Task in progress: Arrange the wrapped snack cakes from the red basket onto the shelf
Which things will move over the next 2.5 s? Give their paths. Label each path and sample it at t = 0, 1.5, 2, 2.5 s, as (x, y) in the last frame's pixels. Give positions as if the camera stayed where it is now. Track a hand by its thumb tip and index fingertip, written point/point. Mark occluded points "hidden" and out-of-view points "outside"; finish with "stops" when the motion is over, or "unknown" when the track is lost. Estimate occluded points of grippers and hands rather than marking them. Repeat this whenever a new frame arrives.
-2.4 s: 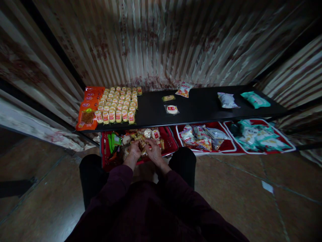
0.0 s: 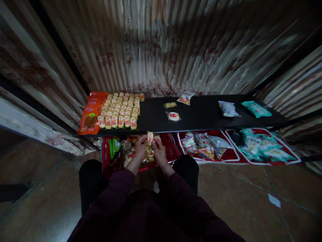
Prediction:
yellow wrapped snack cake with red label: (150, 138) (148, 123) (148, 119) (148, 117)
left hand: (149, 142)/(148, 137) (144, 129)/(146, 125) (144, 126)/(147, 122) (146, 122)/(147, 119)
right hand: (153, 141)/(152, 138) (150, 128)/(150, 125) (150, 123)/(150, 121) (150, 120)/(150, 118)

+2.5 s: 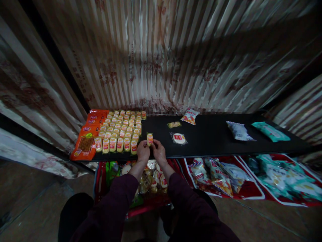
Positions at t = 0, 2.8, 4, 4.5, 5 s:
yellow wrapped snack cake with red label: (149, 139) (147, 120) (145, 119) stops
left hand: (147, 146)/(149, 142) (149, 125)/(150, 124) (147, 124)/(148, 123) (147, 124)/(147, 122) unknown
right hand: (152, 144)/(151, 141) (149, 125)/(150, 121) (147, 123)/(147, 119) (147, 122)/(145, 116) (146, 122)/(145, 116)

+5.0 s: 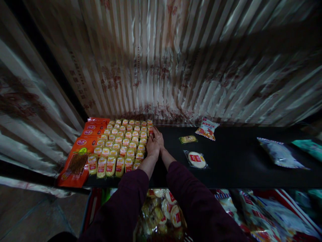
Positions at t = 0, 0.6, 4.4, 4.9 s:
yellow wrapped snack cake with red label: hidden hidden (162, 224) (158, 219)
right hand: (152, 135)/(150, 128) (156, 139)/(152, 135) unknown

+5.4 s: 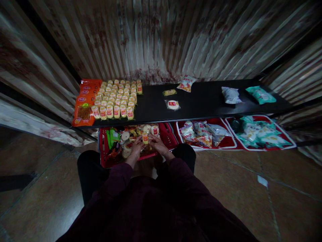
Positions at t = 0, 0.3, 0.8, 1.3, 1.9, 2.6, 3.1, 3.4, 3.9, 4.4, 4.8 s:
yellow wrapped snack cake with red label: (145, 138) (145, 138) (146, 135) (146, 136) (147, 136) (146, 133) (146, 131) (147, 130) (148, 128) stops
left hand: (145, 143)/(144, 136) (146, 142)/(144, 136) (148, 138)/(144, 133) (145, 137)/(143, 132) (147, 135)/(145, 132) (145, 132)/(147, 130) unknown

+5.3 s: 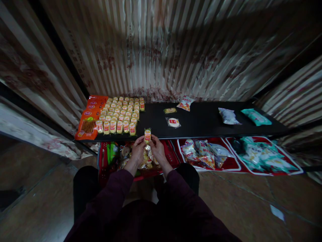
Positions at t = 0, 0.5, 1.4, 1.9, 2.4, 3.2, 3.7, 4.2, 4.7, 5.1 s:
yellow wrapped snack cake with red label: (147, 136) (147, 132) (146, 125) (146, 123) (147, 120) (146, 116) (146, 113) (146, 112) (144, 109) (143, 109)
left hand: (147, 143)/(145, 138) (146, 138)/(145, 133) (144, 132)/(144, 127) (145, 130)/(145, 125) (146, 127)/(144, 122) (145, 123)/(146, 118) (146, 121)/(146, 117) (147, 119)/(147, 115) (146, 115)/(146, 113) (146, 115)/(146, 112)
right hand: (150, 141)/(149, 135) (149, 136)/(148, 131) (148, 129)/(148, 125) (148, 127)/(147, 123) (149, 124)/(148, 120) (148, 119)/(147, 116) (148, 117)/(147, 113) (148, 115)/(147, 111) (146, 113)/(146, 109) (146, 113)/(146, 109)

